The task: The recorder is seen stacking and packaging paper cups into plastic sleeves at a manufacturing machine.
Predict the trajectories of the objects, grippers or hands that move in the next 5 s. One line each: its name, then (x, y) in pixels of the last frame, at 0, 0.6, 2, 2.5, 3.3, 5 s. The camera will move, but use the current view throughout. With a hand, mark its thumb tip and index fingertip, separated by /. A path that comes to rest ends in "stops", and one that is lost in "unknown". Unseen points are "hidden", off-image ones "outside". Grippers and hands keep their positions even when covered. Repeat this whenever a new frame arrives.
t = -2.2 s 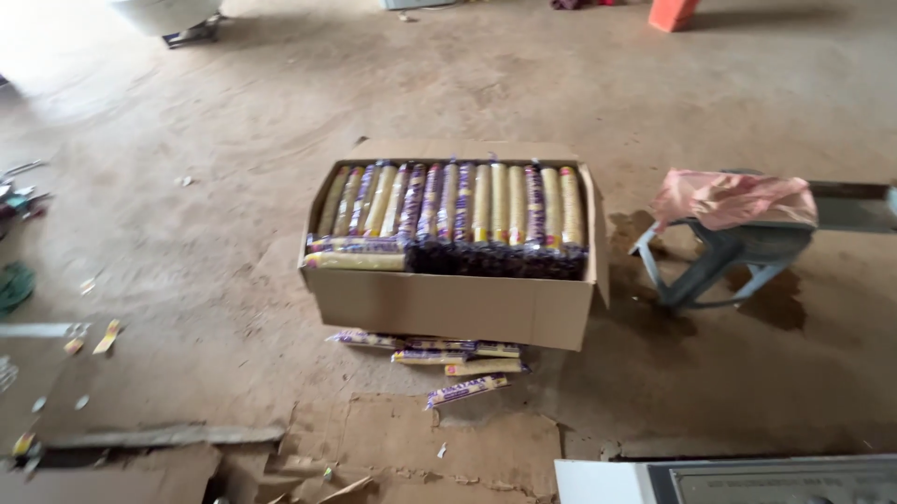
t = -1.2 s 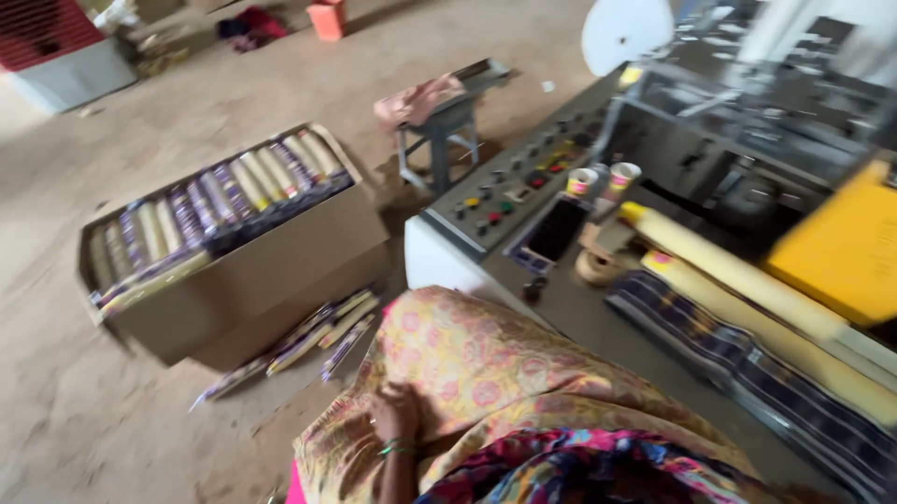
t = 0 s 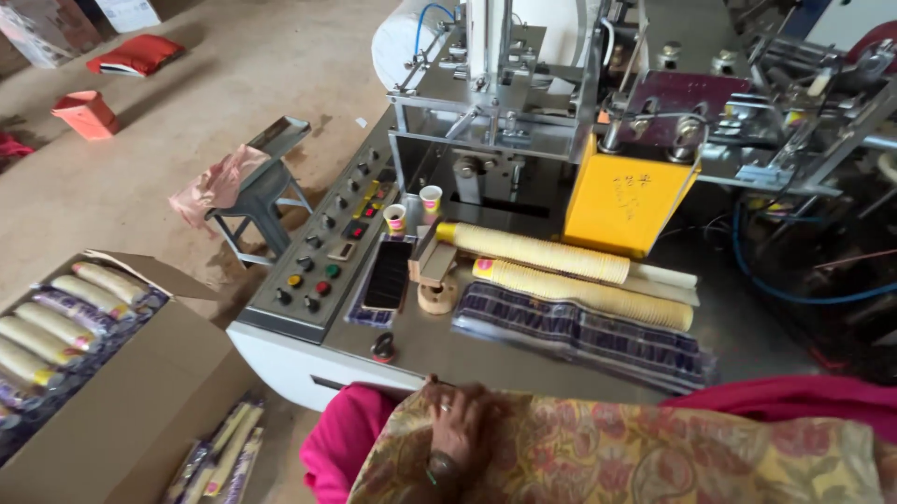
purple printed plastic sleeve: (577, 333) (577, 333) (577, 333) (594, 313) (599, 302) (584, 359)
left hand: (492, 415)/(490, 398) (523, 420)/(515, 421) (552, 364)/(557, 350) (537, 328)/(530, 325) (485, 313)/(486, 301) (503, 414)/(494, 414)
right hand: (731, 403)/(748, 377) outside (602, 367)/(613, 355) (607, 371)/(618, 357) (659, 344)/(651, 341) unknown

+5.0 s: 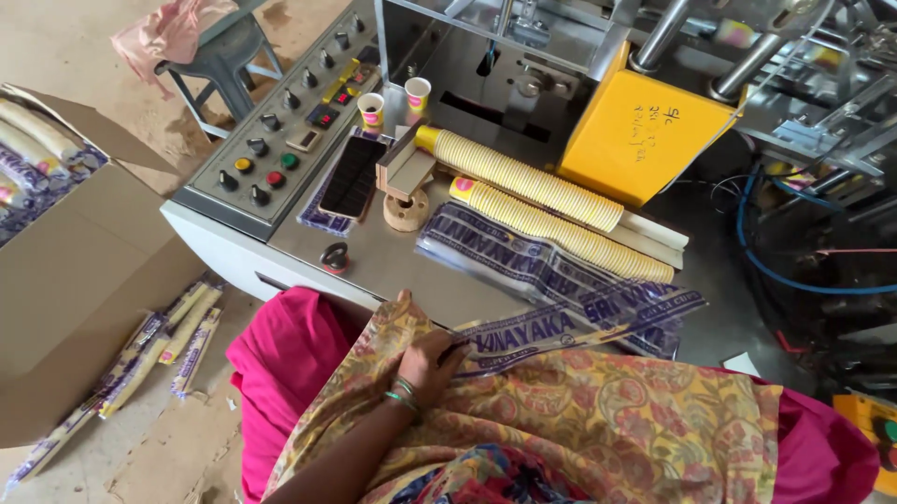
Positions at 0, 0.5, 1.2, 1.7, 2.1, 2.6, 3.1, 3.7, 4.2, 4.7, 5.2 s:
purple printed plastic sleeve: (575, 322) (570, 322) (554, 316) (551, 309) (554, 312) (541, 308) (538, 304) (520, 304) (516, 312) (510, 285) (522, 276)
left hand: (464, 348)/(455, 347) (462, 346)/(446, 351) (476, 318)/(457, 326) (518, 324)/(491, 326) (520, 304)/(502, 318) (516, 297)/(501, 319) (518, 306)/(489, 316) (493, 283)/(503, 272) (494, 285)/(502, 279) (483, 249)/(484, 251) (509, 276)/(484, 226)

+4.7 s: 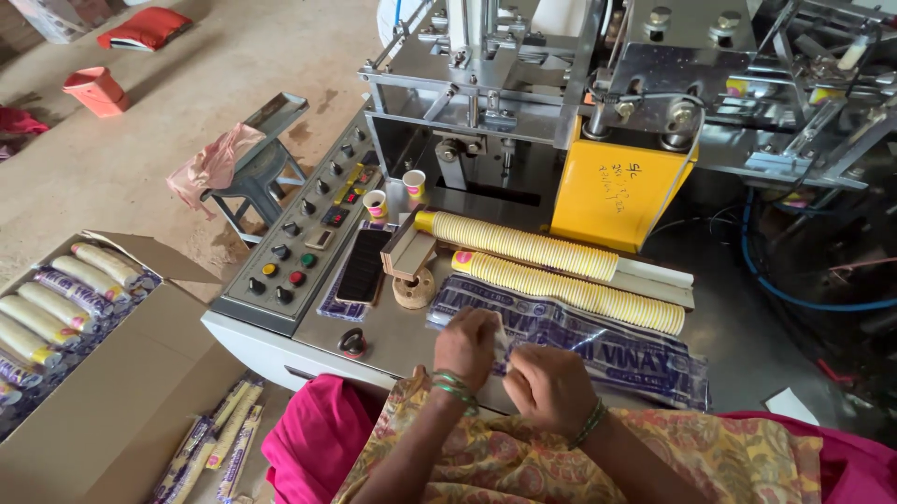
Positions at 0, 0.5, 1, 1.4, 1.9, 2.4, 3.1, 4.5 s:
purple printed plastic sleeve: (516, 350) (520, 341) (530, 376) (519, 359) (497, 377) (525, 435) (510, 433) (502, 427)
stack of yellow paper cups: (517, 244) (517, 244) (517, 244) (517, 244) (517, 244) (517, 244) (517, 244) (495, 232)
left hand: (489, 318)/(491, 320) (515, 341)/(483, 298) (519, 340)/(527, 320) (509, 337)/(510, 329) (443, 325)/(447, 329) (467, 373)/(469, 368) (463, 395)/(463, 382) (467, 392)/(466, 384)
right hand: (514, 372)/(529, 379) (538, 337)/(537, 305) (536, 340)/(550, 347) (522, 357)/(540, 364) (461, 423)/(471, 422) (569, 366)/(572, 356) (610, 261)/(621, 248) (586, 252)/(577, 240)

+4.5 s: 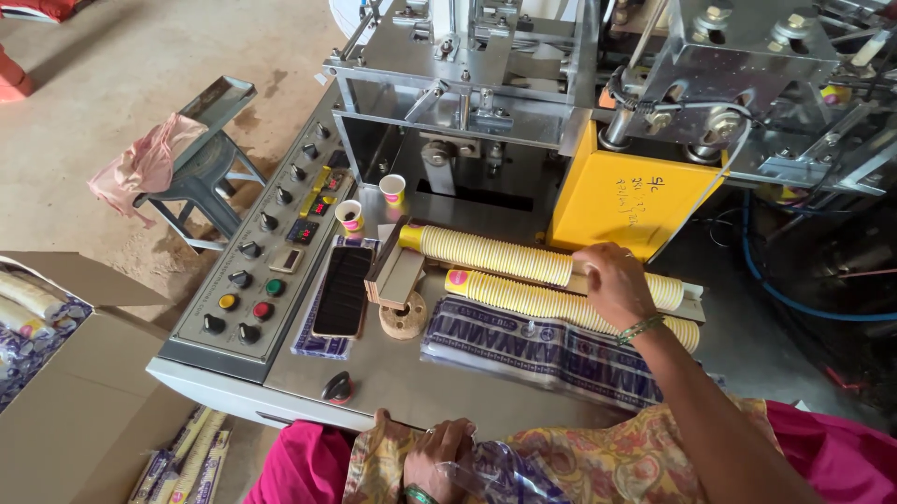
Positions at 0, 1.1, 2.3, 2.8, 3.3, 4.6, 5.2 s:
purple printed plastic sleeve: (507, 472) (505, 442) (489, 371) (456, 425) (450, 482) (567, 481) (550, 455)
stack of yellow paper cups: (491, 253) (455, 277) (542, 442) (467, 447) (462, 493) outside (545, 450)
left hand: (466, 433)/(465, 425) (468, 421)/(466, 417) (600, 493)/(615, 482) unknown
right hand: (588, 271)/(578, 257) (436, 229)/(415, 233) (563, 466)/(570, 378) (584, 497)/(582, 455) outside (643, 371)/(619, 349) (585, 447)/(558, 434)

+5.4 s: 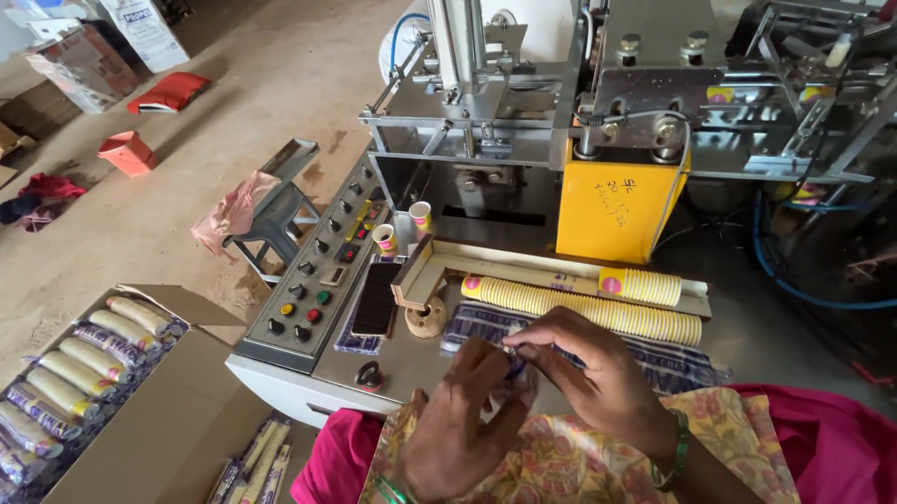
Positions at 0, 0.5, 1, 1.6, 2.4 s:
purple printed plastic sleeve: (513, 381) (513, 385) (512, 395) (503, 387) (241, 412)
stack of yellow paper cups: (513, 385) (513, 391) (512, 400) (503, 387) (241, 412)
left hand: (521, 404)/(525, 376) (491, 375)/(513, 340) (478, 369)/(482, 392) (468, 355)/(478, 361) (258, 415)/(211, 382)
right hand: (532, 356)/(514, 342) (526, 349)/(515, 322) (519, 377)/(517, 368) (529, 395)/(545, 393) (649, 289)/(664, 283)

